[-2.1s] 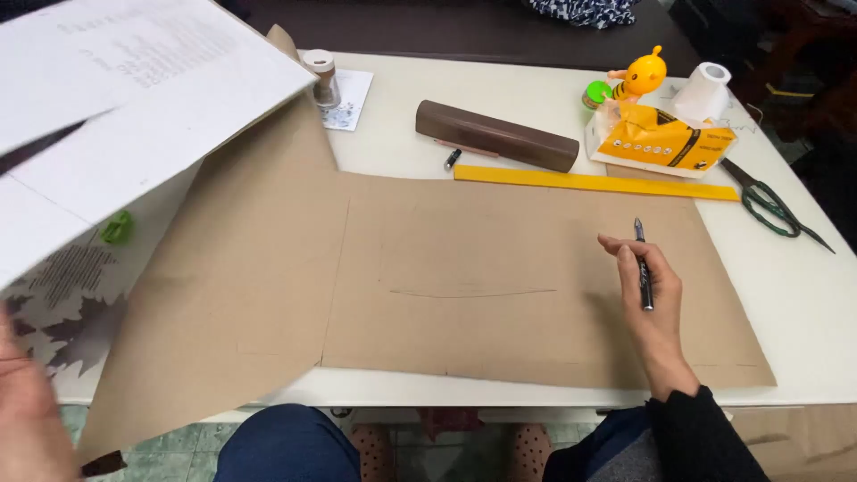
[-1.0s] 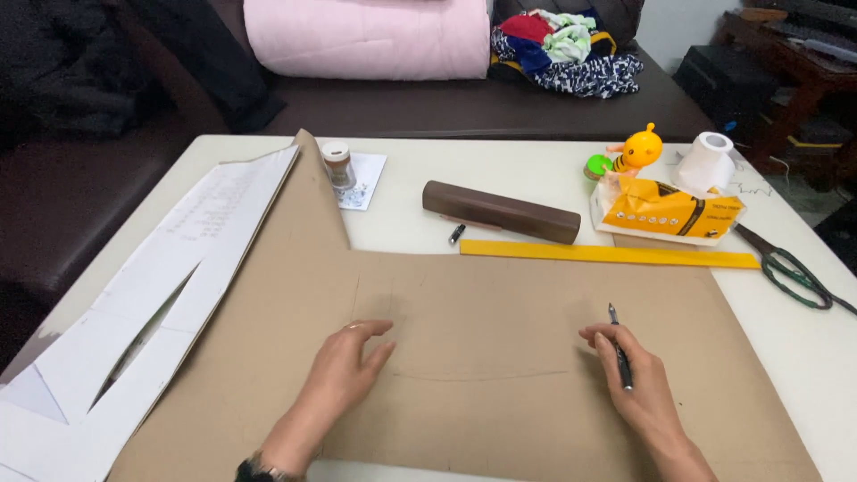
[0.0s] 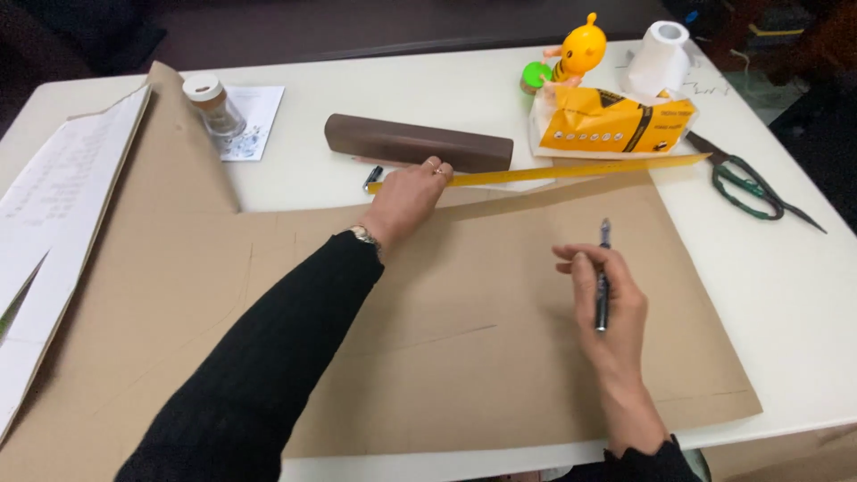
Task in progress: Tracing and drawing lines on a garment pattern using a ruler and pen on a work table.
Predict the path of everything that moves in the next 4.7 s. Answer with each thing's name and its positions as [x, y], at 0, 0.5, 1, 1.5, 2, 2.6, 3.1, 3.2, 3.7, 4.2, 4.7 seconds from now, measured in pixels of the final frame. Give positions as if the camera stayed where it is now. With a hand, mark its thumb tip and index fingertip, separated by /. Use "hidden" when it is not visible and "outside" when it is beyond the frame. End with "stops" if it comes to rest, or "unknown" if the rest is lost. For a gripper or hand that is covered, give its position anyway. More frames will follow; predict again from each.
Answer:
yellow ruler: [536, 174] [390, 183] [435, 315] [418, 367] [341, 217] [423, 355] [343, 284] [339, 298] [379, 353] [359, 353] [384, 361]
black pen: [603, 276] [539, 304] [520, 327] [515, 351] [537, 323] [514, 322] [451, 358] [435, 381] [478, 318] [478, 322] [494, 351]
left hand: [428, 186]/[440, 180] [328, 368]/[335, 369] [360, 417]/[377, 389] [305, 403]/[307, 364] [357, 351]/[335, 345] [282, 401]/[274, 355] [372, 342]/[349, 305] [378, 323]/[372, 309] [400, 380]/[393, 372] [378, 368]/[370, 377] [295, 392]/[294, 380]
right hand: [581, 256]/[566, 249] [507, 299]/[500, 273] [508, 354]/[485, 309] [493, 374]/[479, 339] [512, 305]/[495, 291] [484, 354]/[482, 334] [412, 393]/[414, 329] [388, 423]/[399, 350] [459, 313]/[447, 301] [454, 320]/[443, 304] [480, 376]/[455, 349]

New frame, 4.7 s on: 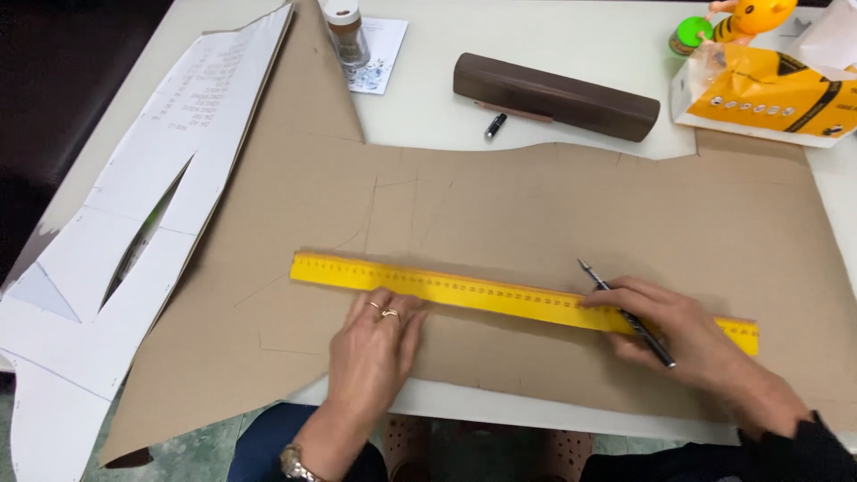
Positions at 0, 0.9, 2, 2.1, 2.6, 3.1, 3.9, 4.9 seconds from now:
yellow ruler: [520, 301] [520, 305] [498, 298] [497, 297] [505, 299] [519, 303] [516, 305] [509, 296]
black pen: [627, 315] [664, 314] [663, 302] [661, 301] [668, 308] [676, 310] [683, 314] [607, 291]
left hand: [422, 316]/[419, 306] [384, 337]/[407, 295] [382, 321]/[397, 290] [382, 320]/[398, 290] [384, 316]/[401, 296] [385, 334]/[406, 299] [380, 335]/[405, 296] [404, 334]/[410, 295]
right hand: [606, 336]/[580, 305] [624, 333]/[627, 297] [614, 318]/[627, 286] [614, 316]/[626, 286] [621, 321]/[635, 292] [633, 330]/[642, 293] [640, 341]/[650, 299] [574, 283]/[564, 264]

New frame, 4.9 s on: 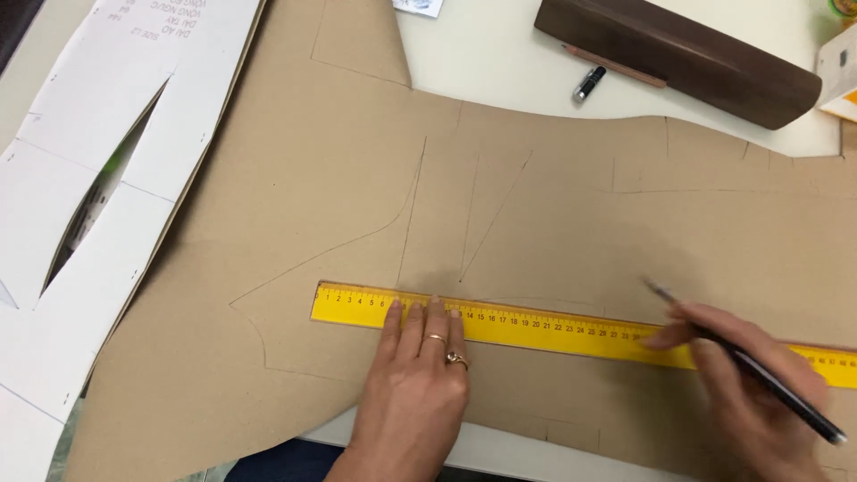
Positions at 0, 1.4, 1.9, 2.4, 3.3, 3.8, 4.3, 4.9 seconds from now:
yellow ruler: [593, 336] [584, 350] [584, 347] [581, 341] [559, 337] [569, 336] [569, 335] [580, 335]
black pen: [747, 361] [544, 299] [727, 325] [840, 380] [837, 383] [838, 381] [844, 382] [835, 374]
left hand: [445, 363]/[456, 313] [436, 369]/[449, 331] [445, 344]/[440, 332] [446, 343]/[450, 321] [434, 338]/[441, 315] [427, 348]/[441, 316] [445, 334]/[448, 321] [433, 347]/[452, 320]
right hand: [693, 338]/[677, 306] [494, 302]/[485, 306] [685, 309]/[660, 294] [764, 394]/[785, 344] [751, 385]/[783, 349] [755, 383]/[780, 348] [762, 385]/[789, 349] [765, 385]/[785, 339]

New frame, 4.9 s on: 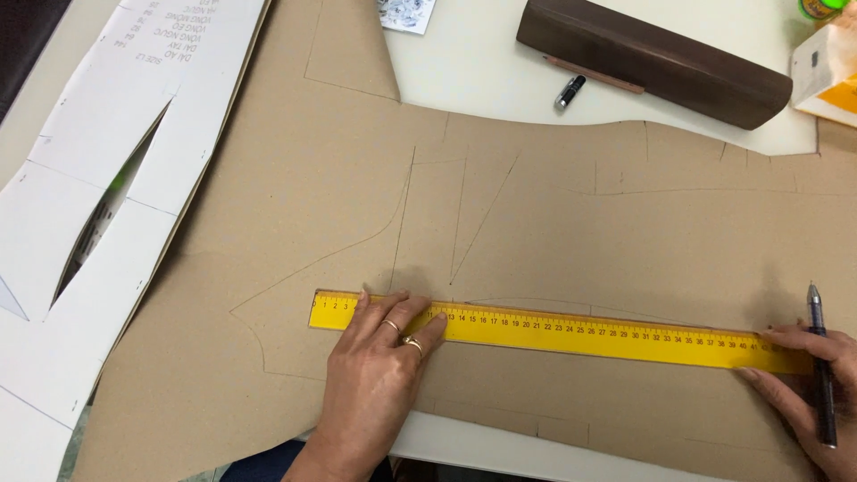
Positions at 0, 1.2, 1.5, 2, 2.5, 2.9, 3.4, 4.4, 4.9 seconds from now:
yellow ruler: [570, 333] [551, 334] [562, 331] [574, 325] [578, 326] [572, 332] [575, 338] [568, 351] [427, 207]
black pen: [821, 366] [821, 369] [829, 370] [540, 290] [511, 292] [580, 300] [854, 327] [693, 351] [591, 307]
left hand: [426, 348]/[444, 320] [502, 401]/[496, 316] [536, 436]/[551, 328] [532, 421]/[485, 324] [531, 426]/[508, 321] [540, 440]/[548, 323] [543, 448]/[552, 330] [467, 342]/[417, 347] [386, 119]/[385, 122]
right hand: [755, 379]/[772, 333] [741, 372]/[770, 340] [747, 375]/[775, 341] [508, 298]/[491, 291] [483, 294]/[469, 289] [548, 309]/[531, 309] [810, 327]/[781, 331] [662, 379]/[650, 331] [554, 318]/[538, 270]

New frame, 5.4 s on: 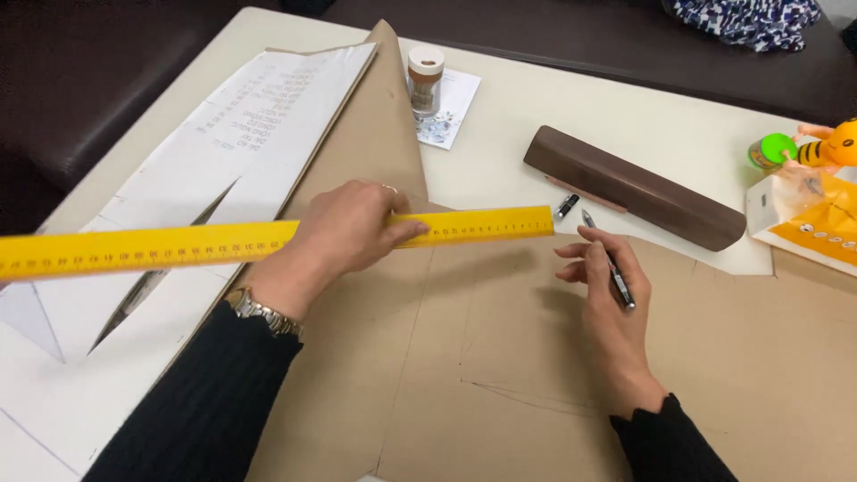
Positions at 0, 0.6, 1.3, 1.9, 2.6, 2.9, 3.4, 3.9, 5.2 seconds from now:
yellow ruler: [261, 240] [310, 151] [359, 162] [361, 170] [357, 177] stops
black pen: [608, 260] [594, 241] [594, 244] [594, 251] [572, 267] [577, 268] [577, 268] [578, 266] [560, 268]
left hand: [415, 225]/[402, 224] [431, 197]/[401, 197] [423, 204]/[405, 197] [422, 209]/[402, 200] [422, 214]/[395, 209] stops
right hand: [599, 242]/[580, 229] [596, 223]/[568, 218] [566, 233]/[559, 237] [566, 239]/[558, 240] [548, 255]/[538, 252] [551, 256]/[543, 253] [552, 255]/[543, 253] [551, 253]/[545, 251] [532, 258]/[524, 262]

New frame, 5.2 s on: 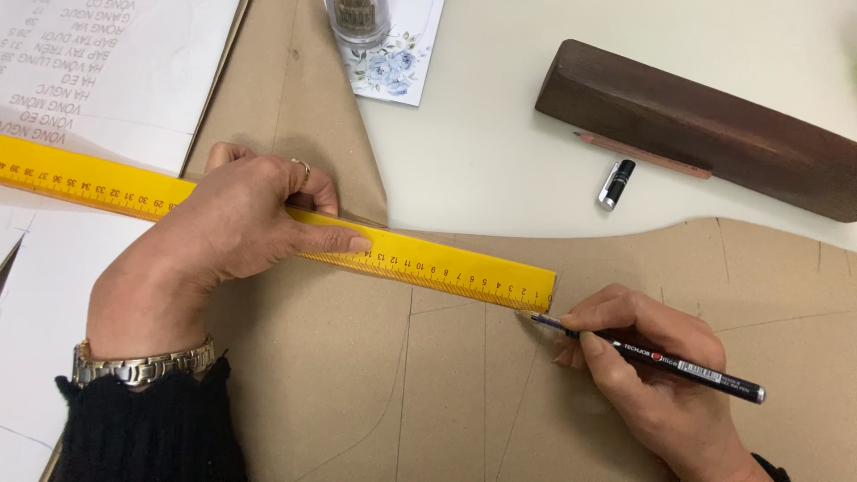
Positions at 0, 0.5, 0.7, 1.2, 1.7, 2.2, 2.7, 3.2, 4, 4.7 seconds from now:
yellow ruler: [225, 212] [227, 210] [228, 209] [229, 208] [230, 208] [230, 208] [231, 208] [232, 207] [233, 209] [187, 210]
black pen: [643, 353] [642, 350] [647, 348] [645, 349] [645, 349] [645, 349] [644, 348] [644, 346] [646, 348] [713, 318]
left hand: [364, 250]/[317, 247] [365, 250]/[322, 245] [366, 249]/[320, 244] [367, 247]/[320, 246] [367, 249]/[318, 244] [366, 249]/[321, 246] [365, 249]/[319, 244] [366, 248]/[319, 241] [363, 240]/[321, 236] [360, 210]/[304, 220]
right hand: [583, 331]/[568, 336] [582, 328]/[566, 329] [588, 325]/[573, 327] [584, 328]/[570, 333] [585, 327]/[571, 333] [585, 326]/[570, 331] [583, 326]/[570, 331] [586, 327]/[571, 329] [586, 326]/[571, 331] [690, 289]/[664, 253]

